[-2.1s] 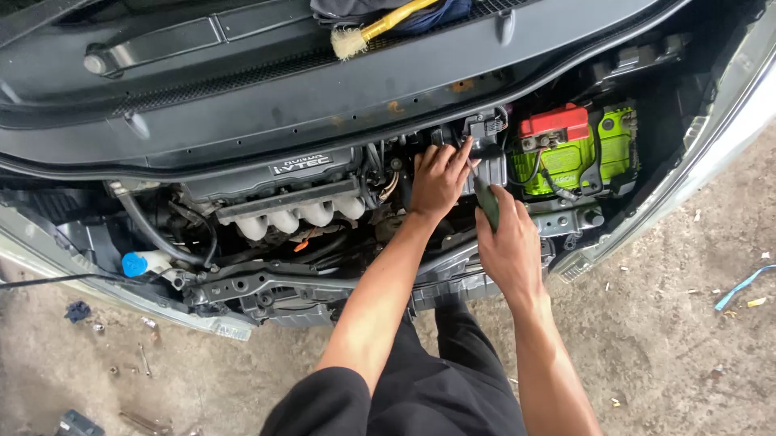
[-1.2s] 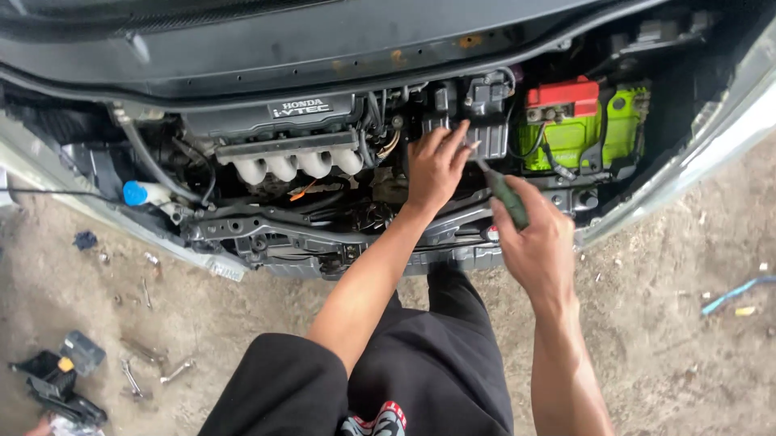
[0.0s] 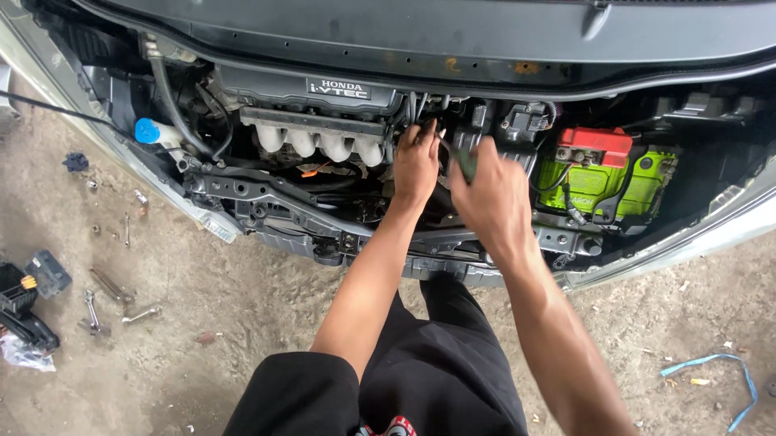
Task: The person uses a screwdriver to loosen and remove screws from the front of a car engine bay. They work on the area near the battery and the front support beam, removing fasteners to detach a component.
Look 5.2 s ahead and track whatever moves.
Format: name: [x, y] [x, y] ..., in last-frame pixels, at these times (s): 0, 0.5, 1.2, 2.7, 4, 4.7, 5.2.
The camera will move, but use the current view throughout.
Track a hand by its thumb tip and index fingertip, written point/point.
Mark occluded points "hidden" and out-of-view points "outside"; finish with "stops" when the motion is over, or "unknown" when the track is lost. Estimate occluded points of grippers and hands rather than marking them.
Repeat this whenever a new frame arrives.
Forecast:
green-handled screwdriver: [458, 156] hidden hidden hidden [536, 190] [542, 172] [548, 152]
left hand: [438, 141]/[436, 124] [437, 129]/[434, 132] [416, 122]/[435, 141] [435, 130]/[429, 140] [513, 142]/[506, 107] [516, 130]/[526, 107] [518, 132]/[525, 108]
right hand: [450, 169]/[469, 165] [413, 98]/[420, 88] [418, 108]/[431, 81] [426, 113]/[453, 90] [532, 205]/[553, 193] [530, 188]/[559, 169] [556, 152]/[556, 165]

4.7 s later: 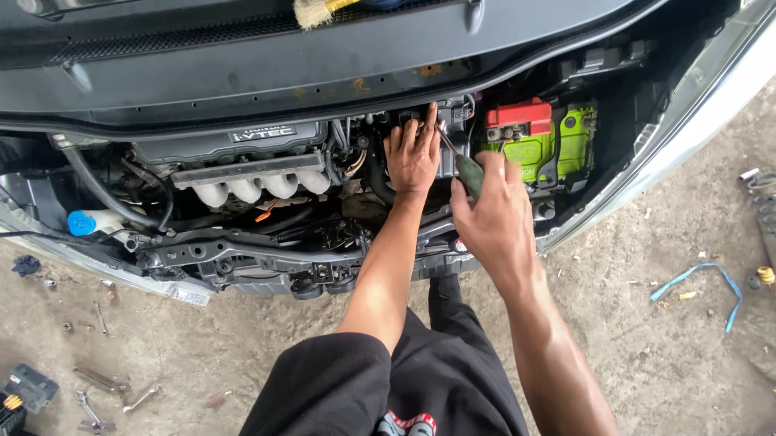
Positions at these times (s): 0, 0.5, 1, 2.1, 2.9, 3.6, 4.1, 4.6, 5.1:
green-handled screwdriver: [463, 165] [459, 148] [459, 145] [452, 144] [451, 161] [474, 148] [482, 122] [497, 118] [497, 115]
left hand: [436, 127]/[437, 104] [438, 128]/[436, 104] [439, 129]/[438, 106] [439, 128]/[431, 120] [440, 127]/[435, 118] [447, 110]/[442, 97] stops
right hand: [456, 183]/[478, 157] [464, 147]/[472, 156] [449, 132]/[465, 141] [436, 139]/[454, 140] [444, 176]/[457, 158] [476, 161]/[477, 146] [470, 133]/[493, 111] [490, 118]/[507, 107] [480, 113]/[504, 106]

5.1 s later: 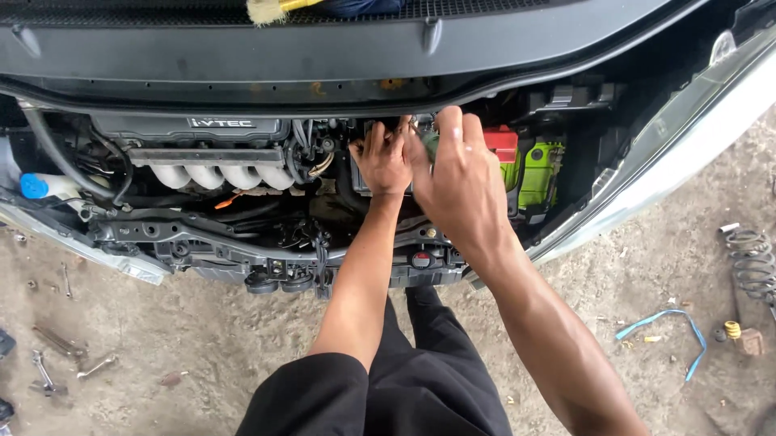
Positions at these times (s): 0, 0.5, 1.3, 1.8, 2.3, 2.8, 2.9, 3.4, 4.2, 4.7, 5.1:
green-handled screwdriver: [428, 140] [417, 131] [412, 158] [453, 181] [517, 169] [501, 131] [501, 130] [490, 120] [475, 115] [479, 107] [487, 100]
left hand: [409, 128]/[407, 117] [407, 126]/[407, 120] [407, 127]/[408, 115] [414, 137]/[408, 118] [461, 135]/[447, 112] [460, 102]/[447, 89] [455, 102]/[450, 96] [454, 97]/[456, 101] [451, 101]/[449, 106] [447, 114]/[457, 100] [464, 94]/[452, 92]
right hand: [409, 137]/[437, 132] [407, 136]/[422, 123] [402, 167]/[415, 154] [452, 196]/[463, 174] [515, 182]/[530, 167] [494, 137]/[509, 124] [495, 134]/[509, 120] [484, 134]/[500, 114] [465, 123]/[485, 112] [468, 112]/[486, 99] [473, 107]/[488, 97]

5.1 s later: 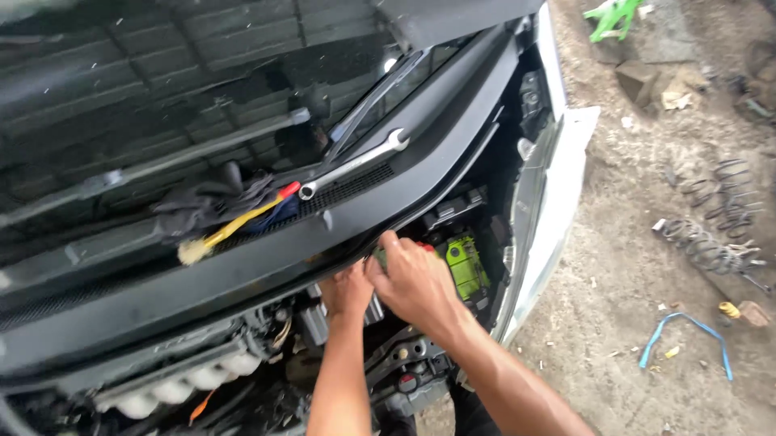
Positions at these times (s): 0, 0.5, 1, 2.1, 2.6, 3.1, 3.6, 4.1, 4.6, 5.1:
green-handled screwdriver: [380, 257] [384, 260] [392, 260] [451, 241] [446, 246] [437, 243] [421, 238] [419, 241] [424, 248] [457, 250]
left hand: [370, 246]/[364, 243] [363, 241]/[362, 254] [369, 241]/[366, 253] [409, 230]/[396, 225] [405, 229]/[399, 224] [401, 231]/[397, 227] [401, 232]/[398, 228] [400, 231]/[396, 228] [400, 231]/[397, 230] [404, 228]/[401, 222]
right hand: [371, 268]/[382, 252] [375, 267]/[395, 256] [376, 262]/[402, 257] [459, 251]/[462, 235] [455, 257]/[457, 241] [440, 253]/[442, 237] [412, 235]/[429, 228] [421, 251]/[429, 236] [424, 255]/[435, 243] [458, 254]/[458, 245]

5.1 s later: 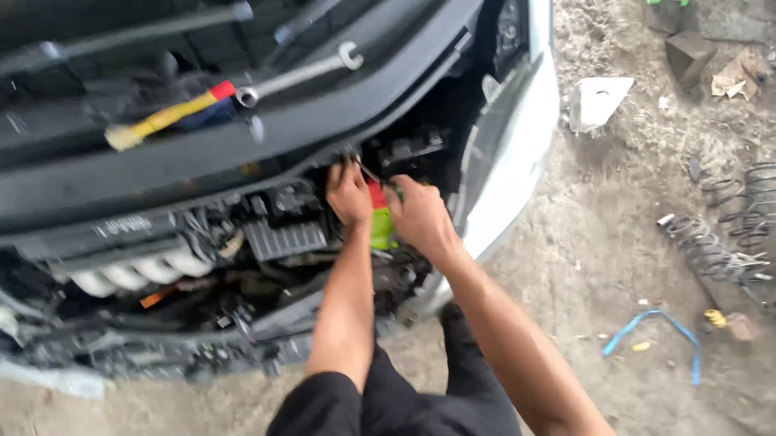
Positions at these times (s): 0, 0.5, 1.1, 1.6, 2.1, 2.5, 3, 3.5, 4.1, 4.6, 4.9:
green-handled screwdriver: [388, 187] [586, 193] [645, 37] [622, 13] outside outside outside outside outside outside outside
left hand: [354, 163]/[351, 157] [498, 150]/[495, 135] [533, 40]/[522, 18] [529, 36]/[519, 13] [528, 33]/[518, 11] [526, 22]/[512, 3] [531, 15]/[525, 0] [526, 17]/[521, 1] [522, 24]/[516, 6] stops
right hand: [386, 189]/[392, 182] [597, 213]/[600, 188] [644, 57]/[671, 23] [625, 29]/outside outside outside outside outside outside outside outside

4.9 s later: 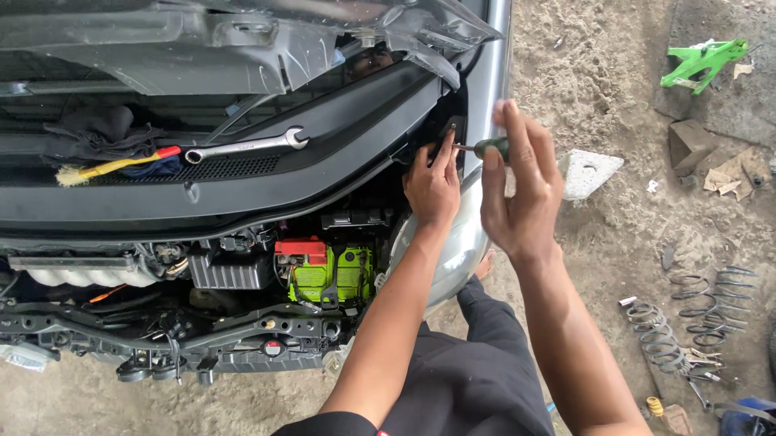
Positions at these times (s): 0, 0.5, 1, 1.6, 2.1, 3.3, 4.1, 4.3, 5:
green-handled screwdriver: [484, 149] [492, 150] [489, 147] [520, 121] [522, 134] [536, 153] [518, 136] [510, 133] [499, 128]
left hand: [454, 150]/[452, 132] [455, 151]/[455, 133] [459, 149]/[456, 132] [463, 145]/[461, 127] [461, 149]/[457, 130] [455, 142]/[444, 124] [460, 136]/[457, 121] stops
right hand: [497, 145]/[507, 100] [501, 156]/[513, 108] [494, 158]/[491, 132] [525, 118]/[527, 83] [531, 128]/[539, 93] [550, 155]/[586, 118] [523, 119]/[544, 72] [499, 129]/[520, 89] [500, 128]/[505, 95]

